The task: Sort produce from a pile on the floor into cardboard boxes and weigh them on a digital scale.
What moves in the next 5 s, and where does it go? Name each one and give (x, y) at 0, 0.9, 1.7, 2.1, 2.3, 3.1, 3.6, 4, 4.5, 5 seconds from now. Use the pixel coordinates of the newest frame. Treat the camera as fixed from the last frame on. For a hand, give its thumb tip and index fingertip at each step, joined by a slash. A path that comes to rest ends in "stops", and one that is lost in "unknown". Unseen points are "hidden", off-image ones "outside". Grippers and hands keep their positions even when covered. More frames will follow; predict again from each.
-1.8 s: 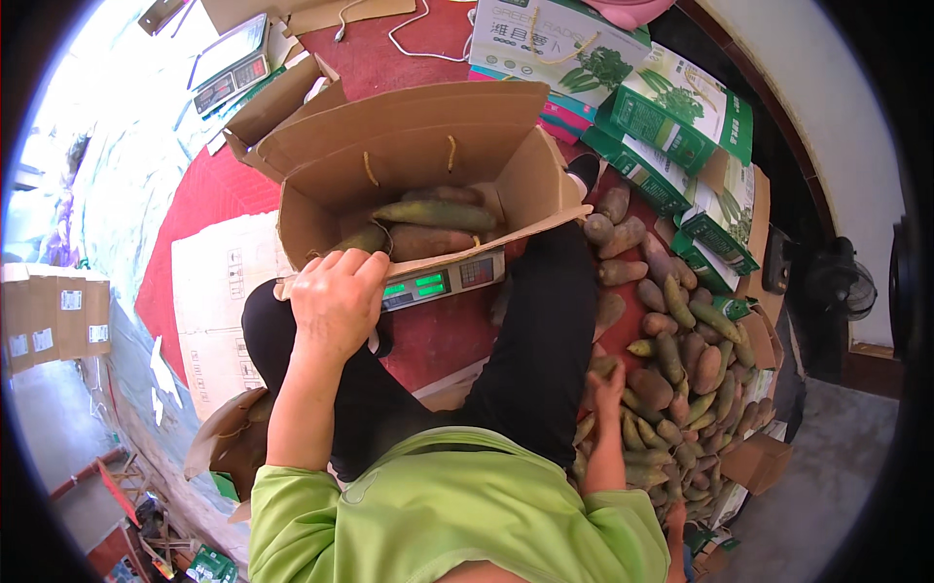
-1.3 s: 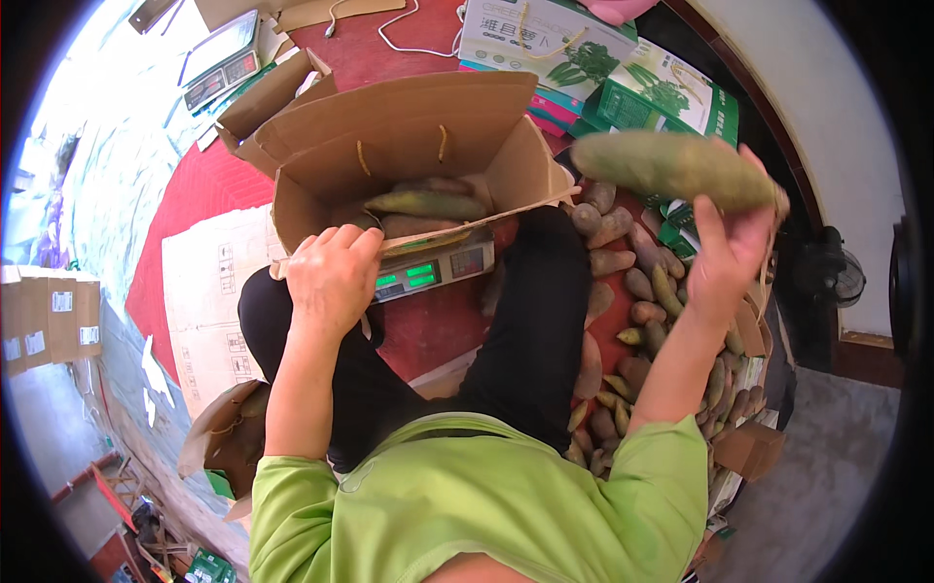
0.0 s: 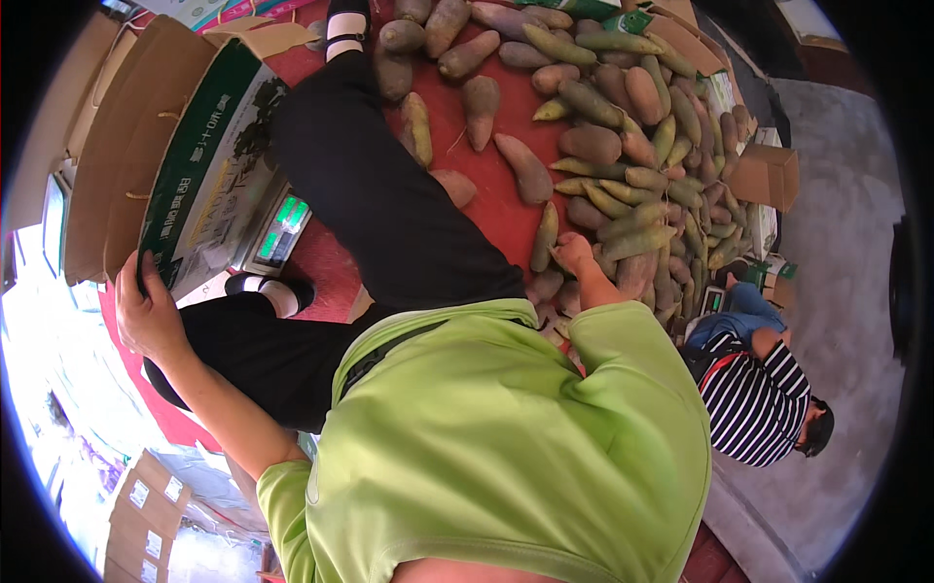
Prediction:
green printed cardboard box with brown side flaps: (182, 160) (179, 166) (182, 167) (178, 169) (177, 166) (183, 169) (189, 179) (179, 161) (169, 173) (172, 180)
tapered green radish: hidden hidden (485, 44) (170, 115) (183, 183) stops
slender green radish: (544, 236) (544, 236) (544, 236) (544, 236) (544, 236) (511, 208) (500, 185) (486, 159) (455, 105) hidden
right hand: (554, 250)/(557, 241) (559, 268)/(556, 262) (536, 46)/(541, 19) (138, 76)/(137, 33) (213, 55)/(204, 24) (525, 218)/(528, 208) (508, 222)/(501, 205) (502, 234)/(502, 225) (461, 102)/(472, 65) unknown

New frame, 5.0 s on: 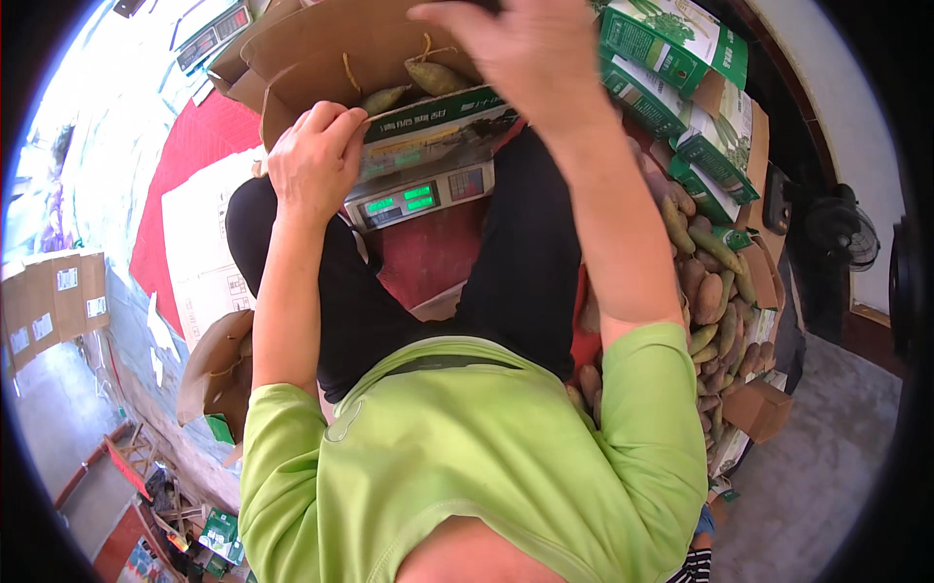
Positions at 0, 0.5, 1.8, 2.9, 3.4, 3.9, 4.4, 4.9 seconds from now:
large green radish: (654, 391) (654, 391) (654, 391) (637, 383) (665, 312) outside (432, 40) hidden
left hand: (364, 124)/(361, 121) (364, 125)/(359, 120) (322, 109)/(324, 101) (316, 114)/(317, 114) (361, 152)/(352, 141) (369, 166)/(356, 145) (334, 147)/(327, 131) (197, 141)/(221, 122)
right hand: (437, 1)/outside (598, 134)/(599, 118) (552, 313)/(555, 309) (642, 398)/(648, 402) (648, 334)/(677, 332) (659, 90)/(690, 61) (484, 25)/outside (597, 98)/(589, 95)

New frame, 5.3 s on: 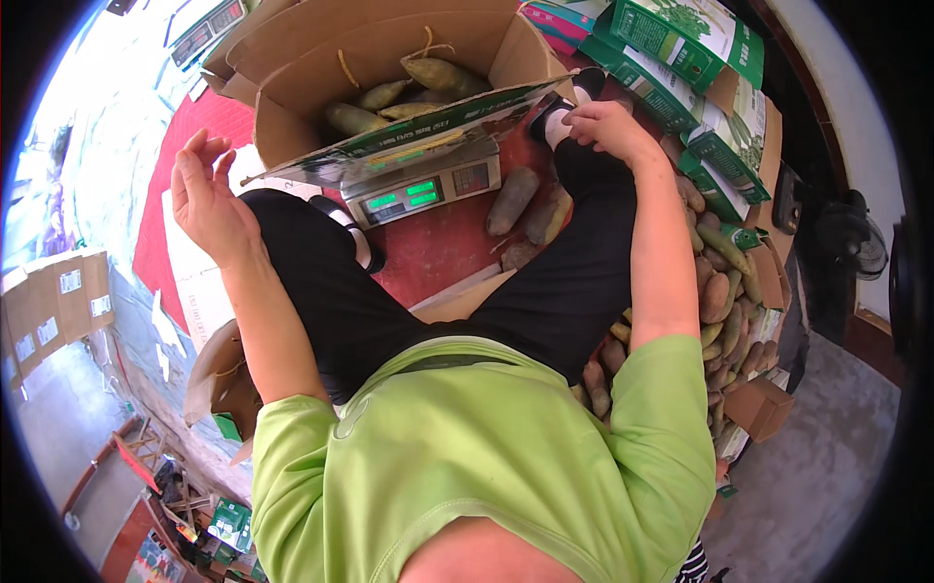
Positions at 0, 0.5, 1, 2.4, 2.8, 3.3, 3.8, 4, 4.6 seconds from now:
green printed cardboard box with brown side flaps: (391, 90) (391, 90) (391, 90) (230, 161) (202, 293) (196, 318) stops
left hand: (180, 158)/(204, 133) (187, 157)/(207, 135) (217, 139)/(221, 133) (170, 234)/(176, 247) (164, 358)/(171, 366) (137, 356)/(139, 353) (301, 222)/(302, 221) (309, 264)/(304, 254) (316, 271)/(304, 248)
right hand: (573, 120)/(569, 125) (587, 89)/(585, 96) (546, 58)/(556, 68) (325, 74)/(349, 68) (243, 236)/(249, 225) (243, 172)/(260, 167) (519, 78)/(524, 82) (592, 98)/(593, 101) (624, 230)/(627, 232)

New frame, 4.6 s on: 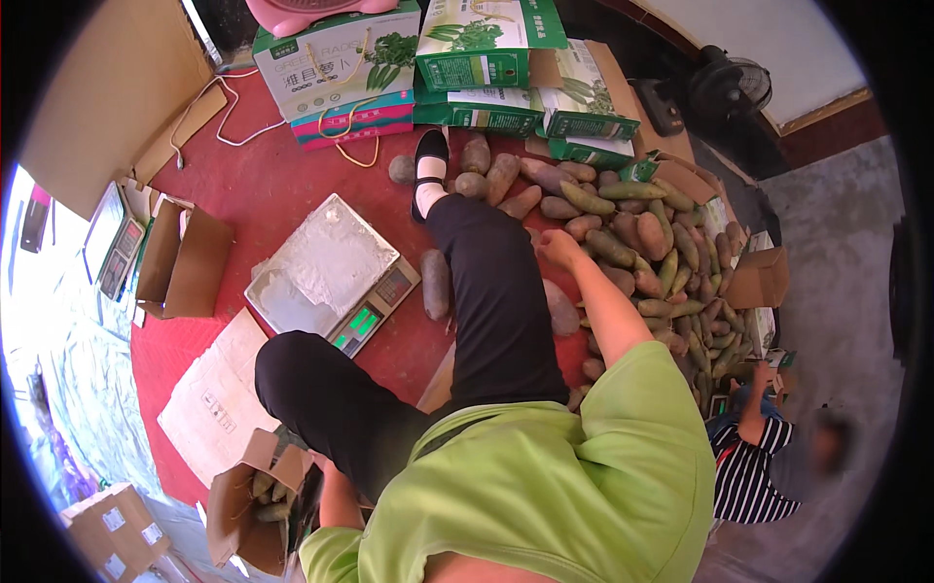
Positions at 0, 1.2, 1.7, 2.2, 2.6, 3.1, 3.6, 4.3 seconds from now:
green and white cardboard box with green side flaps: (485, 41) (485, 41) (484, 40) (493, 47) (532, 74) (441, 65) (280, 243) (284, 259)
left hand: (319, 428)/(299, 415) (309, 288)/(307, 274) (324, 303)/(321, 293) (327, 303)/(323, 294) (322, 309)/(319, 298) (302, 326)/(298, 316) (289, 337)/(283, 324) (264, 343)/(243, 314)
right hand: (534, 247)/(538, 246) (526, 131)/(526, 131) (522, 55)/(530, 57) (532, 46)/(532, 51) (597, 53)/(596, 58) (559, 19)/(556, 29) (371, 211)/(362, 203) (394, 231)/(377, 219)

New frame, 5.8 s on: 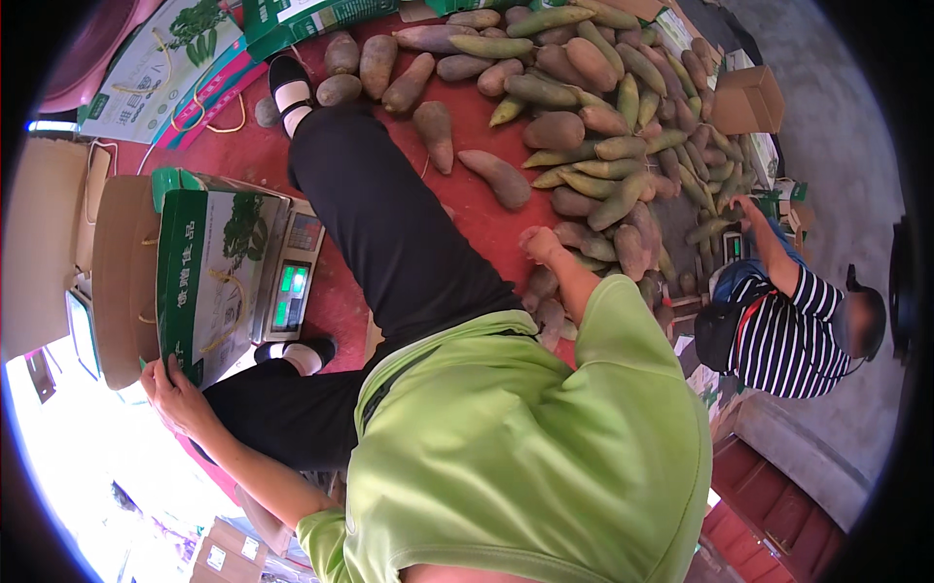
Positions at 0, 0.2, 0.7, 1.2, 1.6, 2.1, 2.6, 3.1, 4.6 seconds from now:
green and white cardboard box with green side flaps: (182, 277) (189, 275) (194, 274) (183, 270) (165, 282) (155, 288) (157, 302) (179, 272) (184, 265)
plump brown radish: (630, 251) (630, 251) (634, 241) (622, 239) (566, 168) (119, 157) hidden hidden hidden
right hand: (522, 246)/(521, 245) (561, 237)/(562, 232) (620, 239)/(635, 218) (616, 248)/(621, 230) (566, 177)/(580, 140) (154, 146)/(138, 78) (158, 250)/(154, 234) (361, 66)/(356, 61) (603, 150)/(605, 153)

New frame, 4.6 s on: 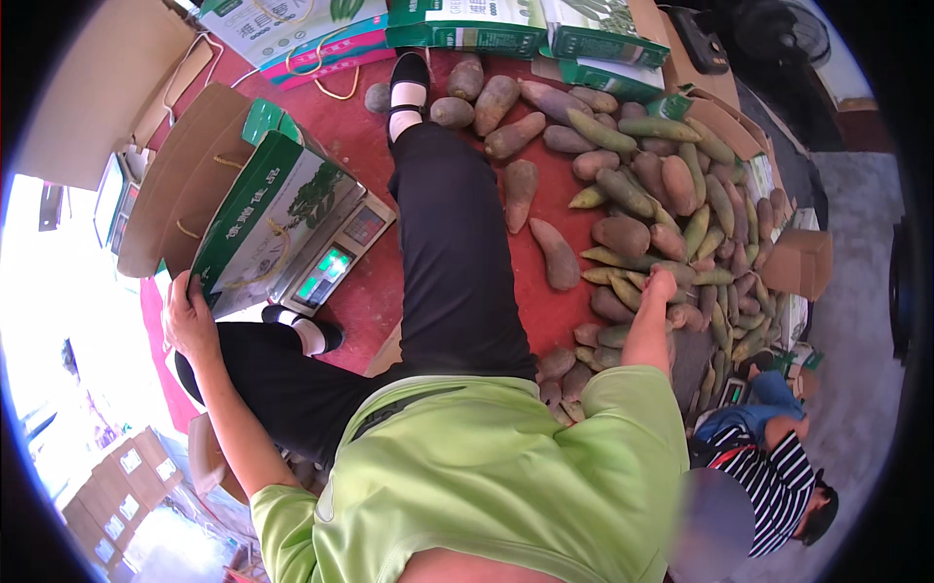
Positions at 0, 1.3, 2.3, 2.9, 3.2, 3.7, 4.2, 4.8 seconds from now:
green and white cardboard box with green side flaps: (241, 204) (233, 206) (235, 205) (207, 221) (199, 229) (197, 221) (212, 201) (234, 215)
long green radish: (664, 271) (608, 266) (615, 266) (558, 132) (235, 84) (176, 253) hidden hidden
right hand: (654, 262)/(654, 266) (614, 183)/(616, 196) (605, 249)/(599, 257) (558, 166)/(574, 140) (378, 75)/(356, 19) (211, 208)/(196, 199) (422, 74)/(419, 52) (576, 272)/(585, 262)

